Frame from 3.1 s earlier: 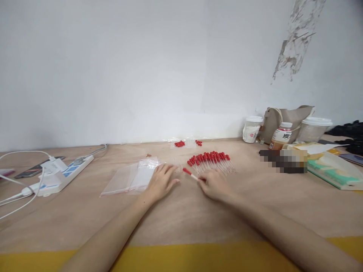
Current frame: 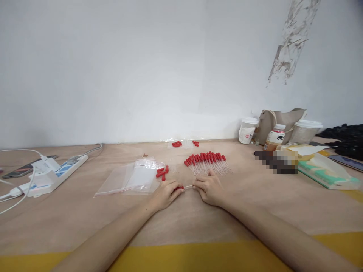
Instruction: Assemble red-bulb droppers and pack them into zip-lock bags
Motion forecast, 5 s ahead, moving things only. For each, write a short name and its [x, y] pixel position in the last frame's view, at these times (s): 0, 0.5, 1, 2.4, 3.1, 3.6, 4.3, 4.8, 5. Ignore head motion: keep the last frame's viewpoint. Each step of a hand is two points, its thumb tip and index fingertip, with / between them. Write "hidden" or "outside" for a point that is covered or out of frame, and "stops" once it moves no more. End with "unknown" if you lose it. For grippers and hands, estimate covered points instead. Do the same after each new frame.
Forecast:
red rubber bulb: hidden hidden hidden [166, 180] [176, 179] [181, 183] [180, 186] [179, 189] [180, 191]
clear dropper tube: hidden hidden hidden [175, 167] [197, 173] [192, 180] [190, 184] [190, 188] [190, 190]
left hand: [183, 189]/[184, 190] [184, 191]/[184, 192] [180, 184]/[180, 181] [164, 182]/[165, 182] [177, 181]/[180, 178] [184, 185]/[186, 185] [185, 187]/[186, 190] [186, 189]/[185, 191] [187, 192]/[187, 193]
right hand: [196, 186]/[195, 190] [192, 188]/[195, 194] [192, 185]/[192, 188] [175, 164]/[179, 164] [202, 175]/[197, 175] [201, 181]/[197, 183] [198, 183]/[194, 186] [196, 186]/[192, 190] [194, 188]/[194, 195]

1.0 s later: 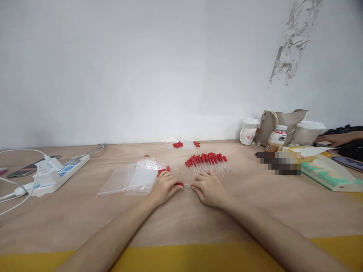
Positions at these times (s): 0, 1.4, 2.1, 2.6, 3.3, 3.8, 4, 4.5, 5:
red rubber bulb: hidden [167, 181] [178, 179] [182, 184] [181, 186] [180, 189] [182, 191] [187, 175] [202, 158]
clear dropper tube: hidden [176, 168] [198, 173] [194, 181] [191, 185] [191, 189] [192, 191] [195, 181] [206, 165]
left hand: [181, 185]/[181, 182] [165, 182]/[166, 182] [178, 181]/[181, 178] [185, 185]/[187, 185] [187, 188]/[187, 191] [187, 190]/[187, 192] [188, 193]/[188, 194] [179, 181]/[186, 175] [174, 170]/[170, 162]
right hand: [194, 186]/[193, 189] [176, 165]/[180, 165] [203, 175]/[199, 175] [202, 182]/[198, 183] [199, 184]/[195, 187] [197, 187]/[194, 191] [196, 189]/[196, 196] [200, 185]/[198, 189] [206, 160]/[209, 167]

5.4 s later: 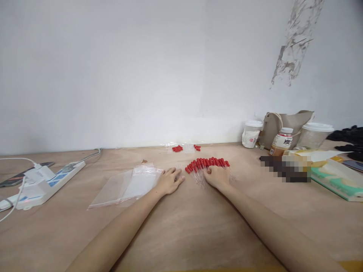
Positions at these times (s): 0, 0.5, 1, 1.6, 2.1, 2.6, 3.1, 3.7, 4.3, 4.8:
red rubber bulb: hidden [170, 182] [170, 179] [177, 181] [179, 189] [180, 190] [183, 196] [184, 198] [193, 170] hidden
clear dropper tube: hidden hidden [185, 176] [199, 177] [191, 189] [191, 191] [192, 195] [192, 196] [200, 178] hidden
left hand: [184, 176]/[182, 170] [175, 186]/[174, 171] [173, 178]/[175, 179] [179, 183]/[177, 190] [182, 192]/[183, 189] [183, 192]/[185, 190] [186, 198]/[187, 198] [186, 200]/[186, 201] [173, 187]/[174, 176] [170, 184]/[173, 183]
right hand: [205, 170]/[209, 176] [189, 171]/[191, 175] [186, 172]/[188, 170] [202, 177]/[201, 178] [199, 192]/[193, 191] [198, 194]/[192, 193] [203, 193]/[194, 195] [197, 196]/[194, 199] [203, 180]/[203, 185] [193, 171]/[196, 174]

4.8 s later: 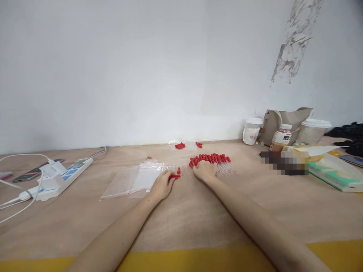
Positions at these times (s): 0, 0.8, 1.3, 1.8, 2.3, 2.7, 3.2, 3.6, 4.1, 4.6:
red rubber bulb: [174, 177] [173, 180] [179, 181] [182, 184] [186, 190] [187, 192] [187, 187] [201, 163] hidden hidden
clear dropper tube: hidden [186, 171] [201, 173] [193, 182] [195, 189] [196, 191] [194, 187] [205, 170] hidden hidden
left hand: [174, 178]/[177, 177] [172, 179]/[175, 179] [181, 184]/[182, 178] [186, 186]/[189, 183] [188, 191]/[191, 193] [190, 193]/[190, 196] [189, 190]/[190, 188] [174, 179]/[176, 170] [175, 177]/[178, 170] [174, 177]/[176, 178]
right hand: [195, 166]/[198, 169] [188, 170]/[190, 171] [206, 176]/[201, 174] [204, 183]/[198, 184] [202, 187]/[198, 189] [202, 189]/[200, 194] [200, 188]/[199, 192] [205, 168]/[206, 173] [200, 164]/[203, 168] [184, 165]/[185, 167]

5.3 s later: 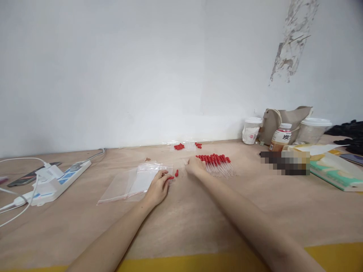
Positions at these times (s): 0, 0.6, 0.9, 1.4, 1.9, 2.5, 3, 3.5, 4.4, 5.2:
red rubber bulb: [171, 178] [183, 187] [184, 186] [187, 191] [185, 194] [188, 180] [198, 162] hidden hidden hidden
clear dropper tube: [187, 168] [194, 184] [193, 186] [195, 190] [194, 192] [198, 183] [202, 169] hidden hidden hidden
red rubber bulb: [177, 173] [177, 173] [177, 173] [177, 173] [177, 173] [177, 173] [177, 173] [175, 178] [174, 178] [184, 185]
clear dropper tube: hidden hidden hidden hidden hidden hidden hidden [192, 172] [199, 176] [193, 186]
left hand: [169, 179]/[174, 177] [185, 189]/[186, 187] [186, 188]/[187, 188] [189, 193]/[190, 195] [190, 194]/[190, 196] [180, 184]/[183, 179] [181, 183]/[182, 174] [178, 180]/[178, 179] [176, 179]/[178, 178] [185, 186]/[188, 188]
right hand: [189, 167]/[189, 166] [203, 184]/[197, 184] [202, 187]/[196, 186] [201, 189]/[194, 190] [200, 191]/[198, 195] [205, 183]/[202, 186] [199, 165]/[201, 170] [193, 165]/[196, 168] [204, 178]/[201, 180] [200, 187]/[196, 191]

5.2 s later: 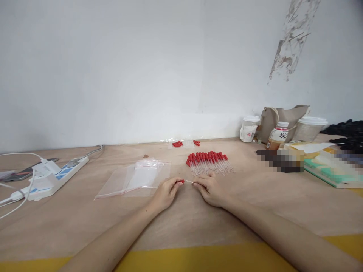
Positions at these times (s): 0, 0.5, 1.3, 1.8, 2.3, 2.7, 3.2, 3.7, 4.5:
red rubber bulb: [181, 181] [184, 189] [183, 187] [203, 160] hidden hidden hidden hidden hidden
clear dropper tube: [189, 182] [192, 187] [190, 186] [207, 166] hidden hidden hidden hidden hidden
small clear zip-lock bag: hidden hidden hidden [164, 169] [164, 169] [164, 170] [171, 178] [184, 190] [186, 192]
left hand: [182, 182]/[184, 184] [186, 189]/[188, 194] [187, 189]/[185, 190] [179, 187]/[178, 174] [178, 186]/[178, 175] [176, 182]/[169, 174] [170, 202]/[174, 190] [177, 201]/[181, 183] [186, 204]/[190, 184]
right hand: [196, 184]/[192, 187] [199, 186]/[197, 190] [196, 187]/[195, 190] [206, 163]/[207, 170] [199, 162]/[203, 167] [211, 193]/[203, 182] [213, 196]/[204, 182] [209, 205]/[199, 187] [206, 221]/[192, 193]

